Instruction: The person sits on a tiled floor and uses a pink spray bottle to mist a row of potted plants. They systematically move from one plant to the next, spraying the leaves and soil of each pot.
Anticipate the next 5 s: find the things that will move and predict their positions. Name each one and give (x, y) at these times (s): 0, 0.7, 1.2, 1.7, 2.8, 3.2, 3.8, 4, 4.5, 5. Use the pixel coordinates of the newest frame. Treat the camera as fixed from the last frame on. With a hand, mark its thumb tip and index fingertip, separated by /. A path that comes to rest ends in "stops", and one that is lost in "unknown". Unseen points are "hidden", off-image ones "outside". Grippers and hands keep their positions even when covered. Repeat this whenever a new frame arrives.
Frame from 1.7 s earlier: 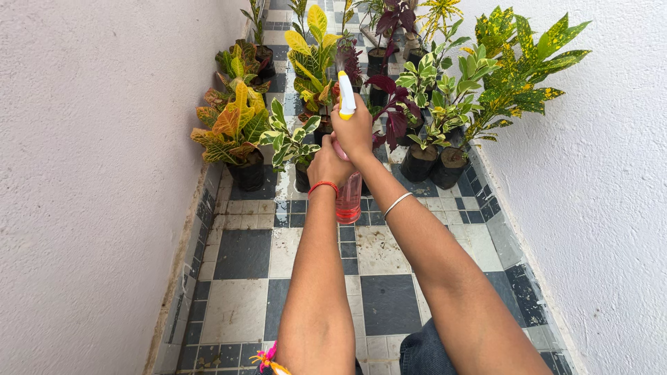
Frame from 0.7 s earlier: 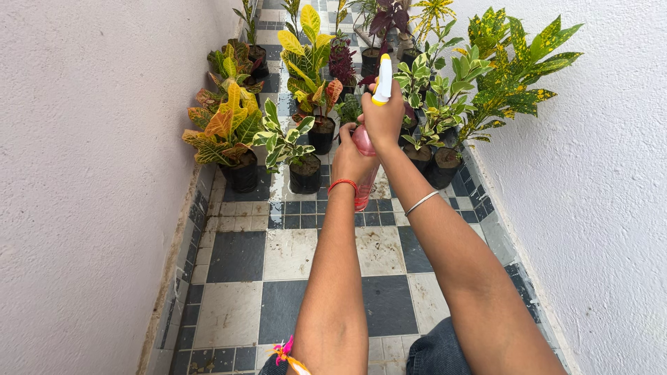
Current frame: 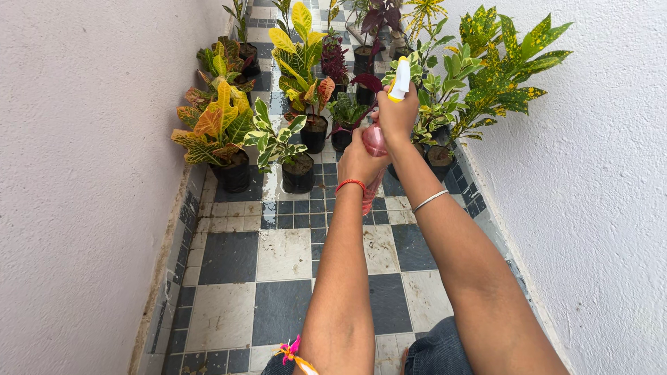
pink spray bottle with white and yellow nozzle: (377, 143) (407, 154) (392, 154) (389, 155) (366, 159) (339, 164) (329, 164) (330, 165) (318, 160) (301, 171)
left hand: (396, 157)/(366, 131) (420, 173)/(397, 147) (409, 172)/(383, 150) (407, 175)/(381, 152) (383, 179)/(354, 158) (356, 186)/(331, 155) (350, 176)/(322, 160) (349, 176)/(324, 161) (338, 176)/(313, 154) (319, 182)/(310, 162)
right hand: (381, 92)/(390, 86) (420, 107)/(427, 104) (403, 108)/(408, 106) (400, 107)/(407, 107) (362, 109)/(371, 107) (329, 124)/(343, 119) (311, 128)/(324, 119) (323, 125)/(333, 120) (307, 124)/(312, 115) (279, 142)/(278, 131)

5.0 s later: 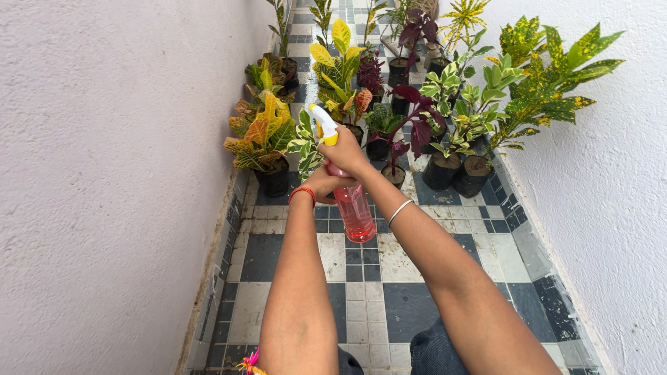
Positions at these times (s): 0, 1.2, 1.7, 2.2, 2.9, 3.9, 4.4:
pink spray bottle with white and yellow nozzle: (340, 174) (380, 185) (392, 168) (462, 181) (447, 188) (459, 180) (459, 189)
left hand: (358, 184)/(347, 166) (401, 200)/(357, 172) (413, 183)/(379, 160) (484, 194)/(445, 177) (468, 196)/(429, 182) (468, 187)/(450, 175) (467, 200)/(448, 185)
right hand: (320, 146)/(318, 136) (369, 154)/(373, 147) (383, 136)/(388, 127) (449, 150)/(452, 144) (444, 158)/(448, 152) (469, 150)/(479, 146) (470, 161)/(477, 158)

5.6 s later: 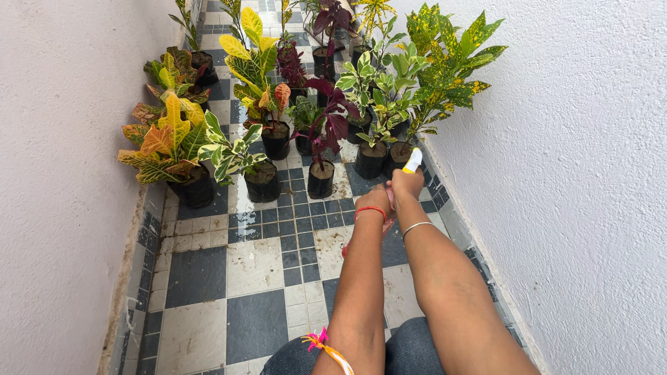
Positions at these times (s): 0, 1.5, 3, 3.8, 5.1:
pink spray bottle with white and yellow nozzle: (391, 196) (383, 194) (323, 241) (330, 255) (308, 260)
left hand: (392, 213)/(379, 192) (385, 211)/(371, 187) (337, 250)/(314, 228) (342, 267)/(320, 244) (323, 260)/(295, 245)
right hand: (398, 174)/(404, 168) (377, 167)/(382, 161) (316, 206)/(323, 198) (323, 224)/(328, 215) (290, 233)/(293, 213)

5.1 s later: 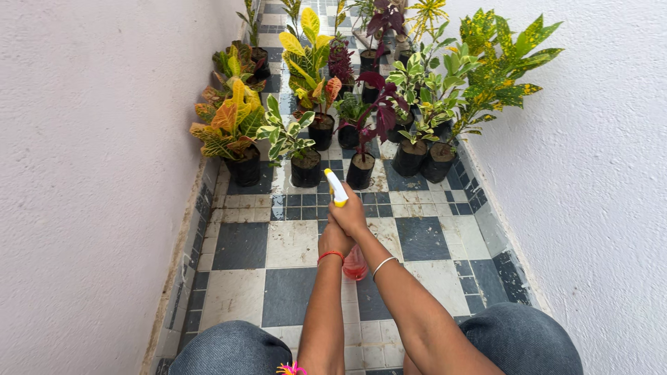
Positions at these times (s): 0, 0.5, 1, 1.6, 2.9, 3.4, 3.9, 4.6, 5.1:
pink spray bottle with white and yellow nozzle: (346, 230) (308, 235) (313, 238) (319, 248) (293, 244) (295, 247) (289, 177) (319, 133) (313, 142)
left hand: (359, 232)/(334, 217) (328, 242)/(301, 220) (333, 242)/(300, 227) (337, 254)/(312, 243) (313, 242)/(284, 236) (310, 242)/(284, 238) (310, 185)/(276, 169) (338, 143)/(320, 131) (333, 149)/(322, 135)
right hand: (332, 203)/(336, 186) (288, 203)/(295, 188) (301, 199)/(304, 186) (307, 206)/(312, 194) (269, 207)/(268, 194) (266, 211)/(267, 203) (268, 143)/(277, 123) (304, 87)/(311, 80) (290, 99)/(296, 88)

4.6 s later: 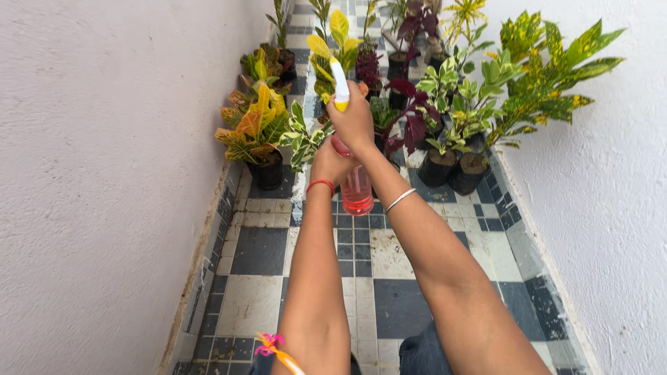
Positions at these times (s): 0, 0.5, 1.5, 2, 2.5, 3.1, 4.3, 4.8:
pink spray bottle with white and yellow nozzle: (345, 148) (338, 156) (345, 167) (353, 153) (359, 159) (382, 151) (390, 150) (388, 151)
left hand: (364, 158)/(346, 144) (358, 164)/(347, 148) (363, 179)/(352, 167) (375, 162)/(345, 141) (379, 171)/(352, 151) (403, 163)/(374, 137) (410, 163)/(385, 139) (407, 162)/(382, 139)
right hand: (331, 100)/(339, 92) (316, 113)/(323, 101) (330, 126)/(334, 119) (347, 109)/(358, 86) (357, 113)/(366, 107) (376, 96)/(384, 100) (393, 104)/(397, 96) (395, 105)/(399, 96)

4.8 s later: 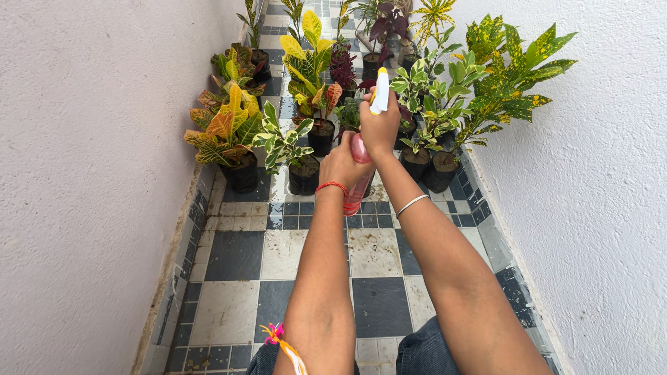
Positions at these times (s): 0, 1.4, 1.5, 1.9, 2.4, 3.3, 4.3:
pink spray bottle with white and yellow nozzle: (361, 149) (404, 161) (404, 161) (402, 163) (387, 159) (350, 170) (332, 171)
left hand: (380, 161)/(355, 137) (419, 179)/(393, 152) (419, 180)/(394, 152) (418, 181)/(392, 154) (405, 176)/(375, 151) (367, 185)/(343, 169) (349, 184)/(333, 171)
right hand: (366, 103)/(371, 94) (420, 116)/(423, 111) (420, 118)/(423, 113) (417, 117)/(420, 114) (396, 112)/(400, 106) (348, 123)/(353, 117) (323, 122)/(327, 118)

